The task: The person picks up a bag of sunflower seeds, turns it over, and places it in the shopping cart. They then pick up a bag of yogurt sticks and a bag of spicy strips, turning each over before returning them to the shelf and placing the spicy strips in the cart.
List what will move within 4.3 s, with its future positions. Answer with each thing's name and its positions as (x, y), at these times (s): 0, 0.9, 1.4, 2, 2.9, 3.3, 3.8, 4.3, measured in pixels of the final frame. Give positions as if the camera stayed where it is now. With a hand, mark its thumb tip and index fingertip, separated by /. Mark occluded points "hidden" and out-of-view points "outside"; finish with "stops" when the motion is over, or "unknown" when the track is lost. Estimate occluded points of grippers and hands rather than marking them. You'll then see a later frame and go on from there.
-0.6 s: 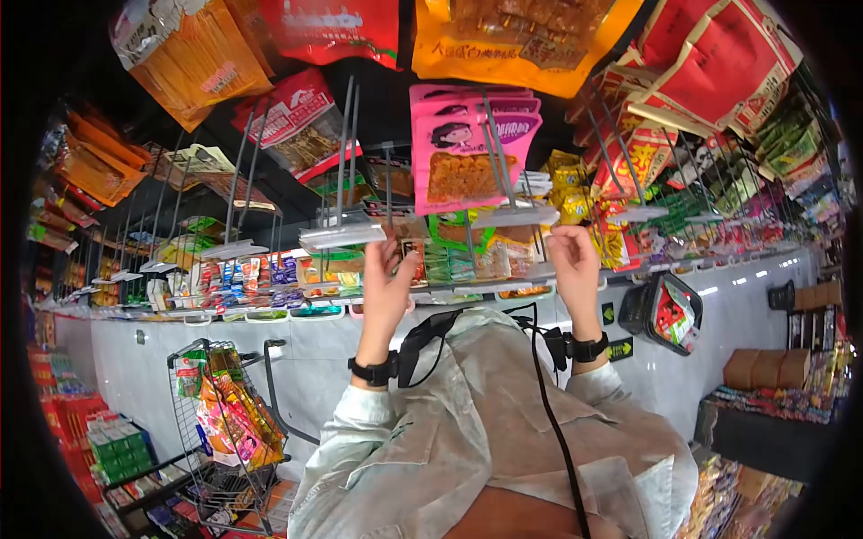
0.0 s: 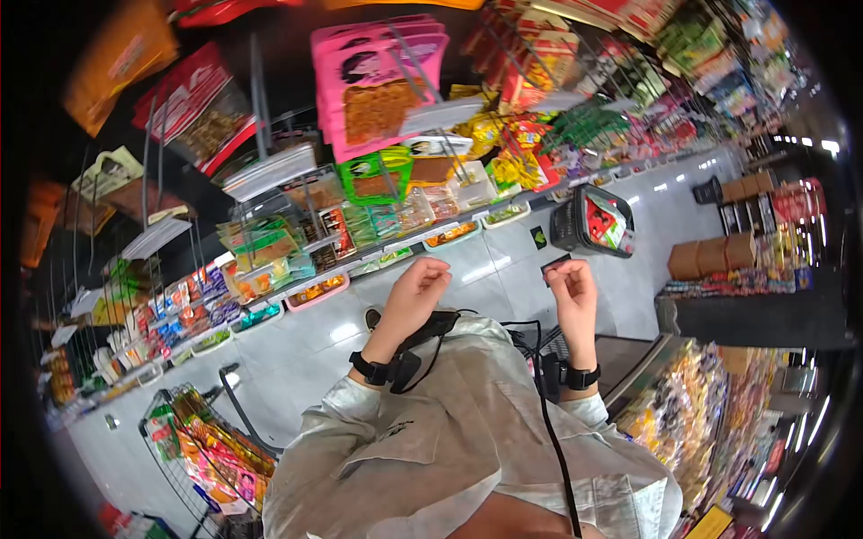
left hand: (448, 279)/(446, 271) (465, 424)/(459, 416) (381, 518)/(375, 511) outside outside outside outside outside
right hand: (552, 275)/(558, 271) (504, 352)/(507, 346) (389, 476)/(388, 472) (262, 530)/(259, 527) (206, 465)/(205, 462) (206, 453)/(206, 449) (200, 464)/(201, 460) (211, 458)/(211, 452)

